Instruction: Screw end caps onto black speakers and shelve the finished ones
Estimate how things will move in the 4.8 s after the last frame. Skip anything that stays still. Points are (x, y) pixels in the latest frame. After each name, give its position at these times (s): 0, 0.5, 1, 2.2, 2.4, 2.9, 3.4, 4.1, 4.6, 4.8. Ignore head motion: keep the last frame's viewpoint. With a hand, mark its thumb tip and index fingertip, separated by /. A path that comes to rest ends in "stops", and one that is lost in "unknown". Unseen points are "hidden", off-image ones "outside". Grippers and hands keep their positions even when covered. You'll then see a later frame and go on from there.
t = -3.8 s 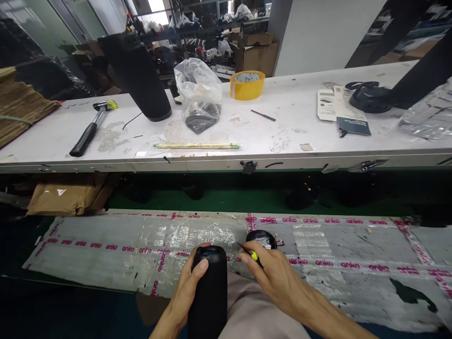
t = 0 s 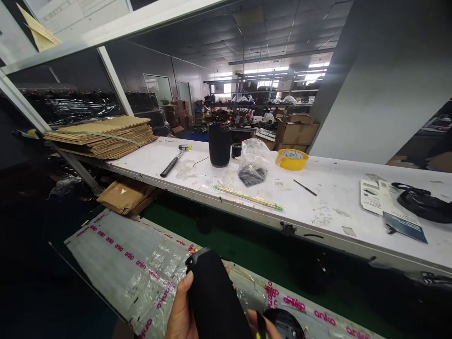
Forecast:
black cylindrical speaker: (215, 297) (215, 302) (230, 335) outside outside outside (227, 334) (228, 338) stops
yellow and black screwdriver: hidden hidden outside outside outside (270, 337) (258, 338) outside outside outside
left hand: (195, 269)/(220, 272) (205, 275)/(202, 257) (237, 332)/(225, 279) outside/(236, 289) outside/(239, 289) (241, 321)/(232, 281) (235, 321)/(228, 283) (241, 332)/(228, 285) stops

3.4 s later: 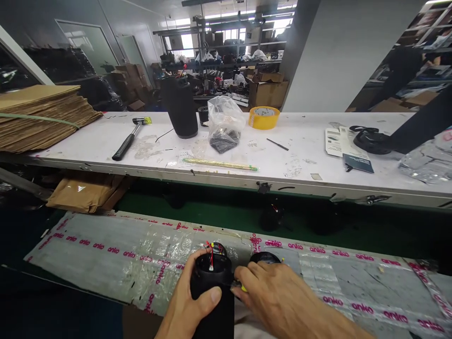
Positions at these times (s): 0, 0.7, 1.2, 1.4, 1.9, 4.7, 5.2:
yellow and black screwdriver: (244, 287) (243, 293) (242, 297) (243, 298) (243, 297) hidden (245, 282)
left hand: (219, 285)/(212, 252) (227, 290)/(212, 254) (226, 292)/(211, 254) (226, 292)/(212, 254) (224, 292)/(209, 255) (201, 278)/(209, 252) (217, 290)/(211, 249)
right hand: (235, 289)/(242, 291) (240, 290)/(247, 293) (243, 289)/(247, 292) (248, 288)/(247, 290) (256, 293)/(247, 290) unknown

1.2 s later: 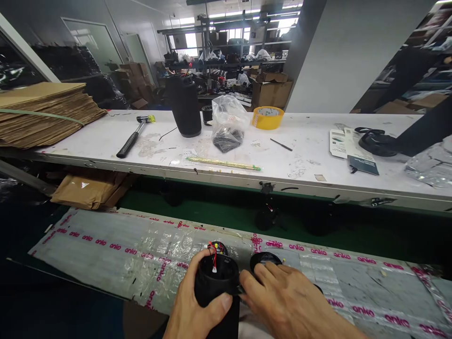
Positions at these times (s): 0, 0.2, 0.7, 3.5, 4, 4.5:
black cylindrical speaker: (218, 296) (218, 295) (217, 297) (213, 287) (217, 294) (219, 299)
yellow and black screwdriver: (244, 295) (244, 296) (244, 295) hidden (246, 281) (249, 284)
left hand: (228, 290)/(213, 252) (228, 289)/(214, 252) (226, 289)/(211, 253) (203, 275)/(211, 250) (219, 287)/(213, 247) (223, 292)/(209, 249)
right hand: (244, 287)/(249, 291) (250, 286)/(248, 288) (257, 292)/(249, 288) unknown

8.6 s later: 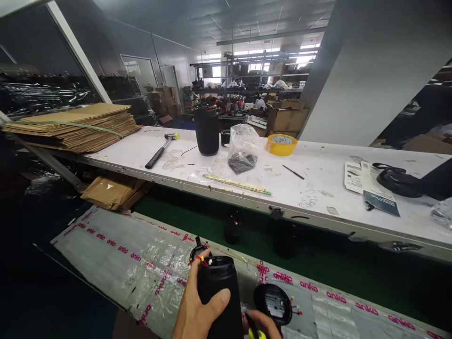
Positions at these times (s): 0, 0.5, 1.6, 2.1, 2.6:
black cylindrical speaker: (221, 299) (227, 314) (240, 331) (239, 326) (227, 308)
yellow and black screwdriver: hidden (262, 309) (267, 326) (264, 317) (282, 321)
left hand: (227, 285)/(206, 251) (212, 283)/(229, 276) (245, 329)/(236, 273) (245, 316)/(237, 273) (220, 264)/(229, 263)

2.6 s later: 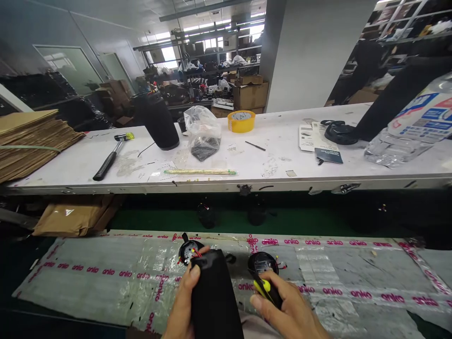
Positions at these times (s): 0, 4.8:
black cylindrical speaker: (214, 297) (229, 299)
left hand: (200, 258)/(213, 252) (237, 295)/(223, 250)

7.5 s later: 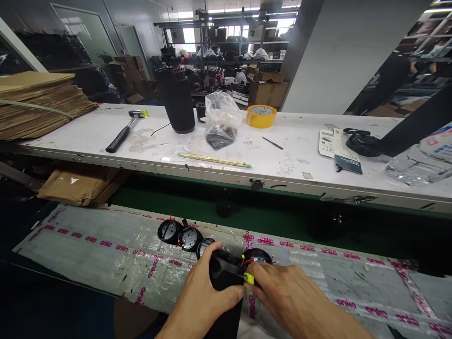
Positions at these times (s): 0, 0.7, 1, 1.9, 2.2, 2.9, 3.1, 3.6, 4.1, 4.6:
black cylindrical speaker: (226, 294) (222, 294) (219, 294) (218, 295) (214, 292) (213, 292) (212, 292) (209, 288) (211, 292) (213, 294)
yellow and black screwdriver: (249, 279) (246, 277) (245, 279) (240, 278) (254, 262) (236, 279) (237, 281) (232, 281) (235, 279) (237, 280)
left hand: (235, 287)/(221, 243) (233, 282)/(220, 247) (228, 275)/(216, 246) (230, 279)/(217, 247) (218, 265)/(213, 244) (210, 265)/(211, 243) (215, 266)/(207, 243) (217, 268)/(199, 243) (209, 267)/(212, 242) (212, 270)/(212, 245)
right hand: (256, 283)/(254, 287) (246, 280)/(243, 282) (251, 283)/(247, 283) (244, 284)/(246, 281) (251, 270)/(248, 271) (244, 283)/(237, 277) (249, 288)/(239, 280) (243, 292)/(236, 288) (254, 284)/(239, 279) (257, 284)/(241, 278)

